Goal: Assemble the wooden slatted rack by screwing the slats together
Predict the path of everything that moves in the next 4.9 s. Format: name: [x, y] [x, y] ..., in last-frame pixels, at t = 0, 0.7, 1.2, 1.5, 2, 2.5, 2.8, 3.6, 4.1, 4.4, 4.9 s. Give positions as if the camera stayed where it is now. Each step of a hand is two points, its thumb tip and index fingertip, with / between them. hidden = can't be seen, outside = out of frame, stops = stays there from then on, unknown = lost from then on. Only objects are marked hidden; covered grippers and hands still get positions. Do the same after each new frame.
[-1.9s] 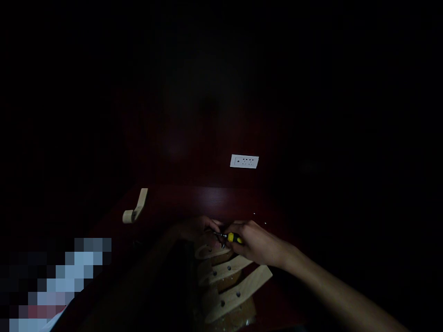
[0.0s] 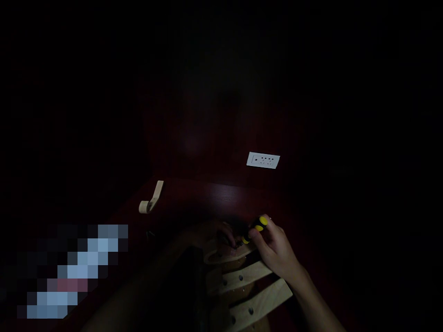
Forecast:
yellow and black screwdriver: [256, 230] [243, 229] [247, 228] [243, 229] [247, 228] stops
right hand: [250, 231]/[250, 230] [243, 233]/[229, 222] [245, 230]/[239, 228] [239, 230]/[235, 226] [246, 231]/[245, 231] [251, 228]/[240, 218] [251, 229]/[237, 220] [255, 230]/[238, 219] [249, 228]/[238, 220] [253, 228]/[238, 216] [247, 232]/[247, 226]

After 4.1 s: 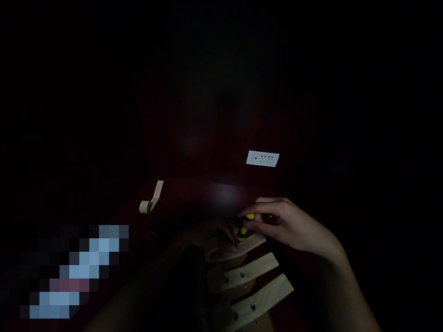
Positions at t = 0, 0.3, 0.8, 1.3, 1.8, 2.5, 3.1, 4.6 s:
yellow and black screwdriver: [246, 225] [246, 225] [248, 226] [254, 228] [252, 227] [253, 224] [249, 226] [243, 224]
right hand: [249, 225]/[239, 218] [254, 225]/[239, 214] [248, 229]/[247, 223] [254, 230]/[247, 220] [253, 231]/[245, 228] [247, 230]/[244, 225] stops

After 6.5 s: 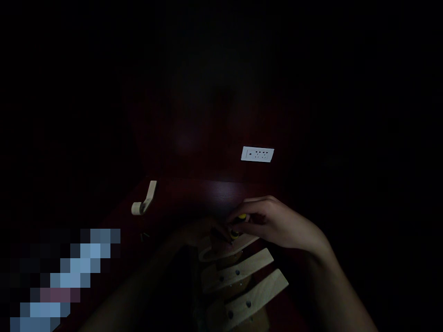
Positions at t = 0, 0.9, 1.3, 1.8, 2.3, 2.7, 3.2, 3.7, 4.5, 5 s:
right hand: [238, 229]/[226, 224] [244, 226]/[224, 216] [242, 227]/[232, 222] [242, 229]/[230, 221] [241, 225]/[237, 220] [241, 228]/[232, 216] [238, 224]/[225, 216] [231, 224]/[231, 216] [235, 224]/[240, 217] [245, 225]/[231, 216]

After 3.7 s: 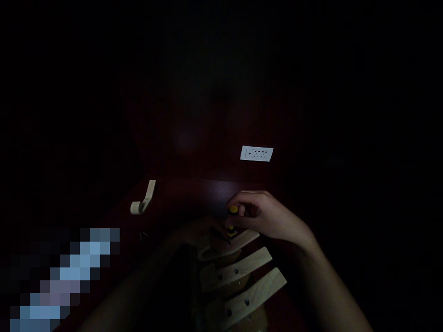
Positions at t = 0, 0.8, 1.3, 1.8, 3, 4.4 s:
right hand: [229, 223]/[229, 215] [233, 223]/[238, 216] [243, 224]/[229, 215] [237, 223]/[240, 216] [234, 223]/[241, 214] [242, 225]/[229, 215]

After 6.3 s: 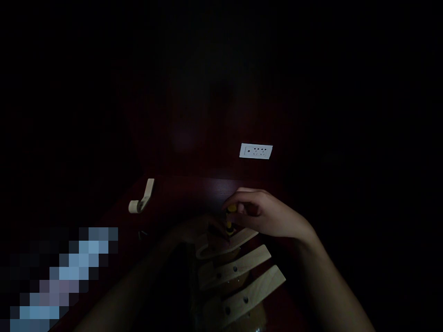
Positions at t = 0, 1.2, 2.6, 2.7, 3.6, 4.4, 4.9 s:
right hand: [231, 219]/[223, 211] [233, 219]/[229, 212] [244, 225]/[234, 216] [243, 224]/[236, 217] [239, 220]/[232, 212] [235, 221]/[242, 216] [240, 224]/[231, 215]

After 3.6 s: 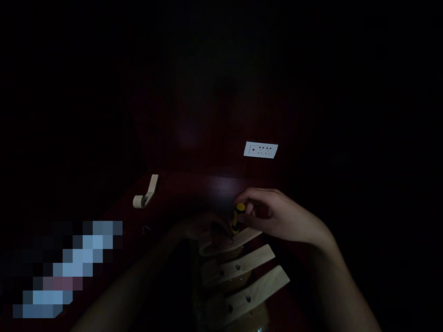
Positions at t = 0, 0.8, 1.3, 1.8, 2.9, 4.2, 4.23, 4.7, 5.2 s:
yellow and black screwdriver: [238, 216] [243, 216] [243, 217] [243, 217] [243, 226] [240, 223] [240, 223] [236, 230] [237, 234]
right hand: [244, 218]/[237, 210] [240, 219]/[247, 215] [245, 223]/[236, 214] [246, 219]/[247, 218] [251, 227]/[244, 225] [239, 237]/[238, 232] [241, 238]/[236, 231] [240, 237]/[239, 233] [237, 239]/[241, 231]

